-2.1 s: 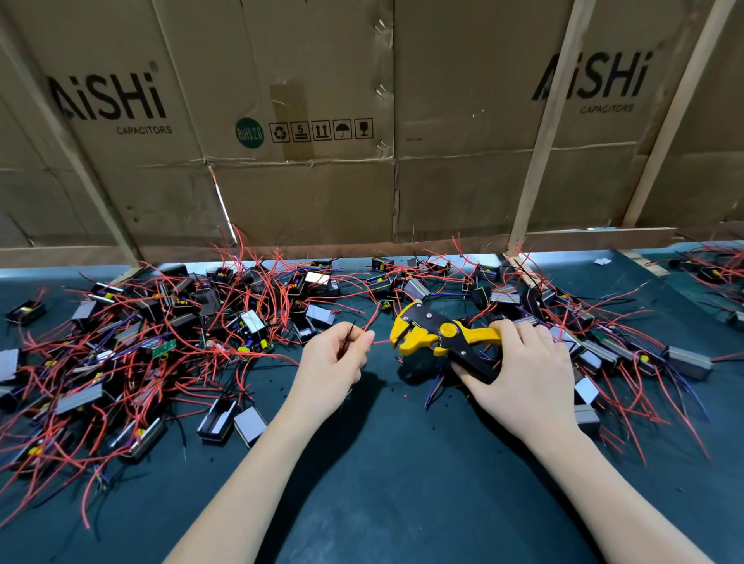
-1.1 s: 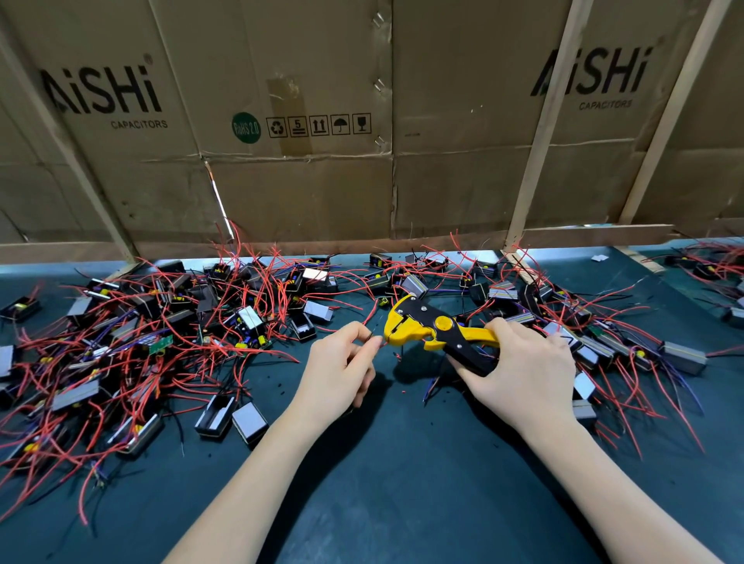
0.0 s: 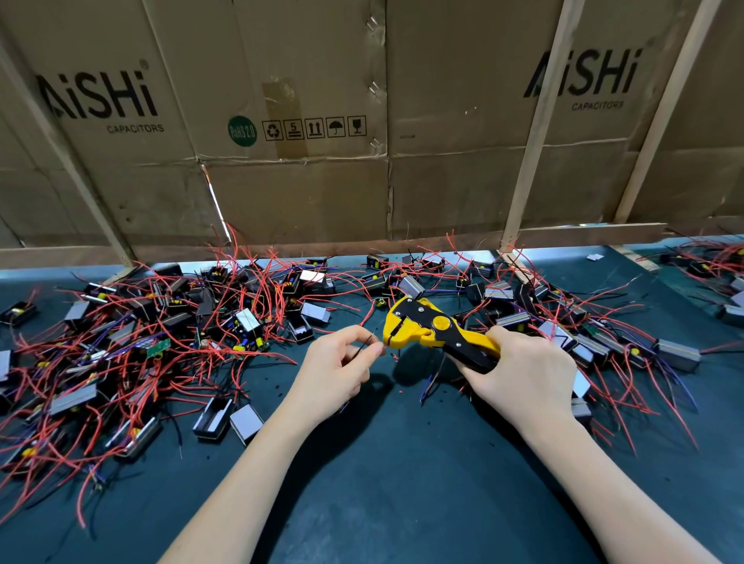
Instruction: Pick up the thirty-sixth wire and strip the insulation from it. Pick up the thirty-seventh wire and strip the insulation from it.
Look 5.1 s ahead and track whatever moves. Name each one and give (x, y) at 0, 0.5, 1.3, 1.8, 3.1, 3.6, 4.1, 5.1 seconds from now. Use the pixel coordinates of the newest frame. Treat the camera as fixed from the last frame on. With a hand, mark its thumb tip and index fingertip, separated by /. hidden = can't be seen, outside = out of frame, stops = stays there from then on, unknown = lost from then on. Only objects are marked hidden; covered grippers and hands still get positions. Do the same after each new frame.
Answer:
yellow and black wire stripper: (441, 327) (466, 304) (478, 291) (406, 352) (461, 293) stops
left hand: (375, 345)/(373, 356) (363, 347)/(346, 363) (300, 325)/(302, 315) (215, 356)/(216, 347) (213, 333)/(222, 332) (217, 348)/(209, 341) (207, 336)/(210, 313) (148, 327)/(142, 336)
right hand: (455, 359)/(491, 356) (465, 334)/(508, 313) (459, 337)/(479, 308) (414, 393)/(428, 350) (453, 342)/(468, 318) (455, 341)/(472, 317) stops

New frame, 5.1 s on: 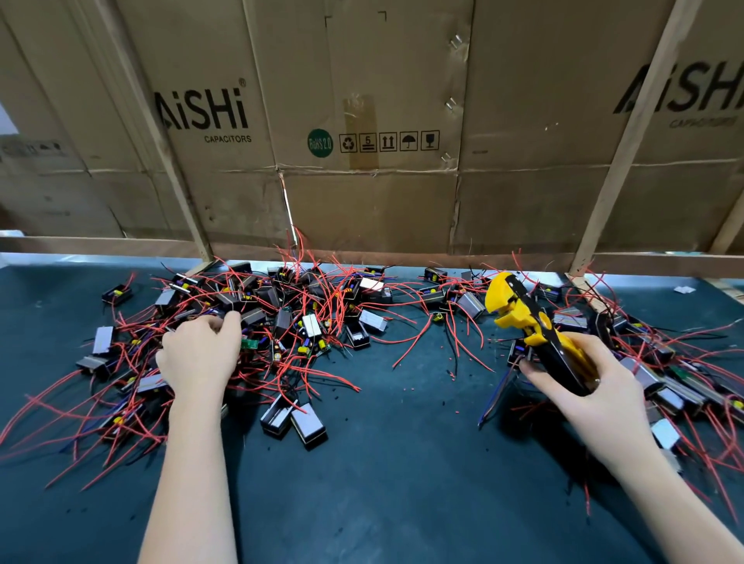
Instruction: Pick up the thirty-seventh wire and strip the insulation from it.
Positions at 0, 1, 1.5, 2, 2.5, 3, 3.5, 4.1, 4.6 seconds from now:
yellow and black wire stripper: (532, 319) (532, 322) (536, 322) (532, 329) (515, 347) (507, 348) (502, 351) (499, 353) (517, 345)
gray module with red, black and blue wires: hidden (228, 275) (408, 409) (417, 384) (411, 418) (409, 425) stops
left hand: (225, 318)/(217, 326) (227, 270)/(223, 270) (414, 391)/(414, 388) (438, 383)/(441, 381) (439, 361)/(439, 369) (440, 364)/(442, 370) (437, 363)/(440, 371) (436, 368)/(437, 376) (444, 368)/(451, 391)
right hand: (529, 371)/(543, 343) (522, 371)/(543, 345) (523, 370)/(544, 344) (524, 366)/(563, 345) (526, 385)/(573, 359) (518, 379)/(561, 357) (510, 380)/(553, 367) (510, 394)/(556, 398) (522, 380)/(570, 358)

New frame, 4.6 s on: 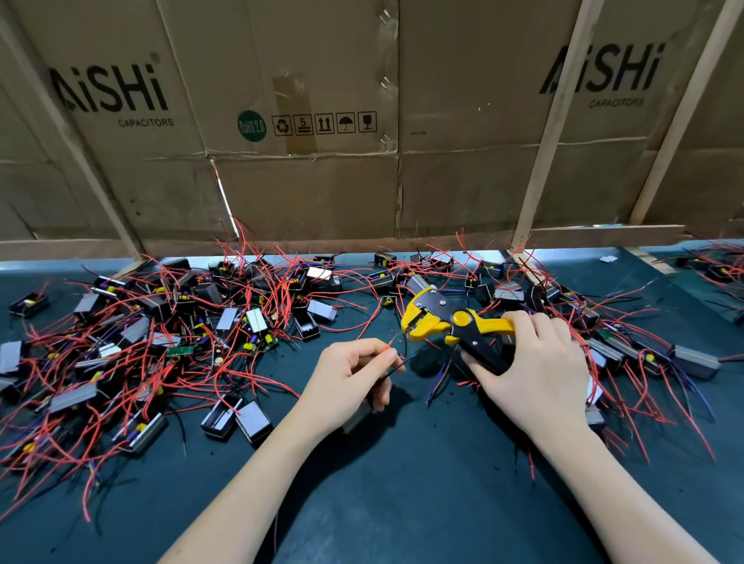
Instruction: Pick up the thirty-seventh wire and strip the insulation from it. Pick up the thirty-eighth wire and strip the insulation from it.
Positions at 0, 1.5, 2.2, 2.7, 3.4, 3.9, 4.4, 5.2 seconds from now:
yellow and black wire stripper: (460, 322) (448, 329) (440, 334) (441, 332) (440, 334) (499, 290) (559, 267) (487, 299)
gray module with red, black and blue wires: (357, 416) (359, 422) (357, 422) (356, 423) (356, 425) (348, 428) (464, 375) hidden
left hand: (390, 351)/(398, 373) (392, 362)/(399, 392) (391, 362)/(397, 400) (390, 362)/(396, 402) (395, 366)/(398, 406) (393, 409)/(372, 407) (365, 337)/(373, 307) (219, 320)/(215, 309)
right hand: (467, 355)/(508, 329) (459, 353)/(498, 327) (456, 360)/(490, 335) (459, 356)/(489, 341) (457, 361)/(492, 351) (492, 320)/(536, 298) (532, 293)/(565, 287) (471, 325)/(468, 338)

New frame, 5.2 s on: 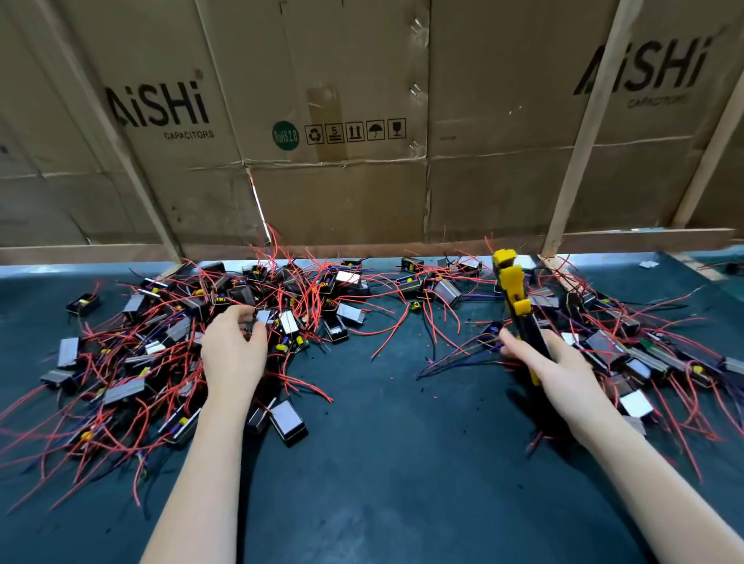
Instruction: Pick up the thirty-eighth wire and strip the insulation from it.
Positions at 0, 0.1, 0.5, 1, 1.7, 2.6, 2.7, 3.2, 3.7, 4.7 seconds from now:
yellow and black wire stripper: (520, 305) (530, 301) (514, 304) (524, 299) (508, 306) (506, 307) stops
small black and yellow module with red wires: hidden hidden hidden (343, 312) (361, 357) (282, 371) stops
black and gray module with long red wires: (178, 329) (178, 329) (178, 329) (178, 329) (178, 329) (178, 329) (178, 329) (191, 327) (195, 326) (407, 401)
left hand: (254, 321)/(250, 311) (251, 320)/(250, 307) (323, 324)/(322, 286) (334, 308)/(337, 329) (348, 368)/(344, 360) (200, 337)/(168, 335) (199, 336)/(164, 342) (186, 334)/(167, 334) (193, 331)/(168, 340) (406, 378)/(371, 396)
right hand: (504, 331)/(498, 344) (512, 330)/(503, 339) (499, 350)/(482, 346) (510, 344)/(489, 340) (502, 352)/(488, 348) (499, 358)/(489, 349) (499, 358)/(490, 349) (493, 362)/(486, 354) stops

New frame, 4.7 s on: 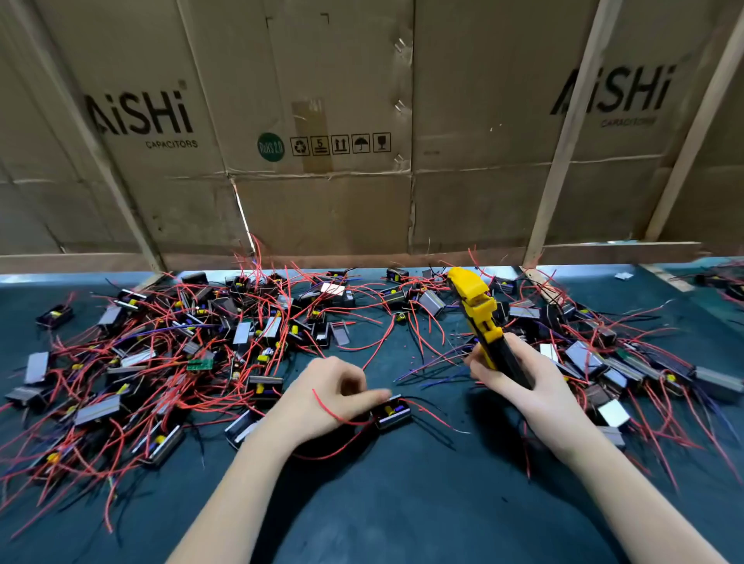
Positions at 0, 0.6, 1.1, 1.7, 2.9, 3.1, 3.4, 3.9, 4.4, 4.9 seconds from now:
yellow and black wire stripper: (485, 321) (476, 326) (478, 336) (457, 349) (459, 352) (454, 352) (452, 354) (451, 354) (456, 352) (451, 356)
black and gray module with long red wires: (392, 414) (388, 428) (401, 445) (400, 441) (393, 446) stops
left hand: (391, 391)/(356, 410) (414, 402)/(409, 406) (403, 381)/(403, 388) (397, 373)/(394, 388) (398, 379)/(384, 374) (396, 378)/(383, 376) (394, 379)/(382, 377) (398, 386)/(386, 380) (402, 392)/(398, 402) (402, 389)/(400, 401)
right hand: (474, 372)/(473, 364) (464, 369)/(486, 347) (484, 370)/(520, 346) (470, 382)/(497, 352) (475, 382)/(506, 350) (468, 383)/(499, 351) (466, 382)/(497, 361) (469, 390)/(503, 385) (471, 385)/(505, 366) (465, 382)/(498, 364)

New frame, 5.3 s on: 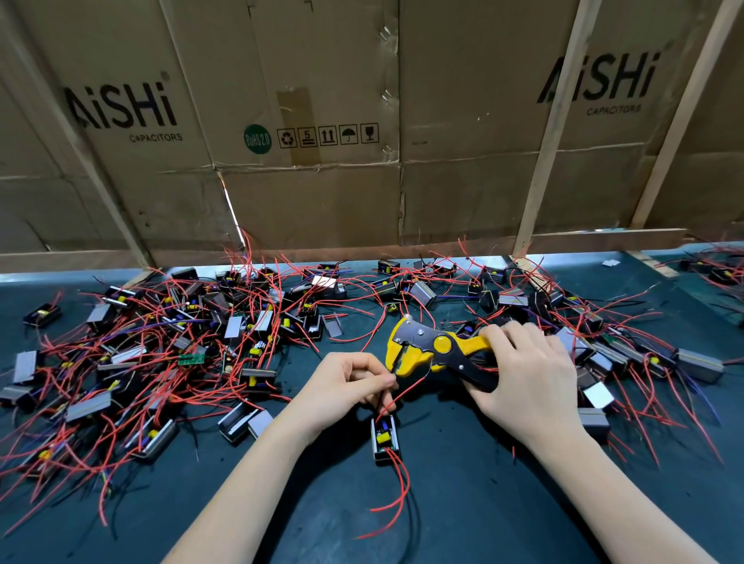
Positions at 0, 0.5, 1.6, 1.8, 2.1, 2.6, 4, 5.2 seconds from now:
yellow and black wire stripper: (442, 347) (441, 345) (441, 345) (440, 345) (454, 335) (456, 337) (443, 345) (479, 311)
black and gray module with long red wires: (385, 437) (385, 436) (385, 437) (384, 438) (379, 439) (379, 426) (373, 427) hidden
left hand: (393, 378)/(391, 389) (392, 377)/(391, 390) (392, 379)/(389, 391) (392, 378)/(390, 391) (402, 388)/(399, 400) (388, 371)/(390, 376) (390, 372)/(386, 381) (448, 405)/(460, 360)
right hand: (463, 373)/(490, 343) (457, 372)/(484, 342) (459, 374)/(486, 353) (459, 378)/(490, 367) (463, 365)/(498, 343) (470, 371)/(500, 340) (457, 377)/(488, 367) (465, 346)/(483, 307)

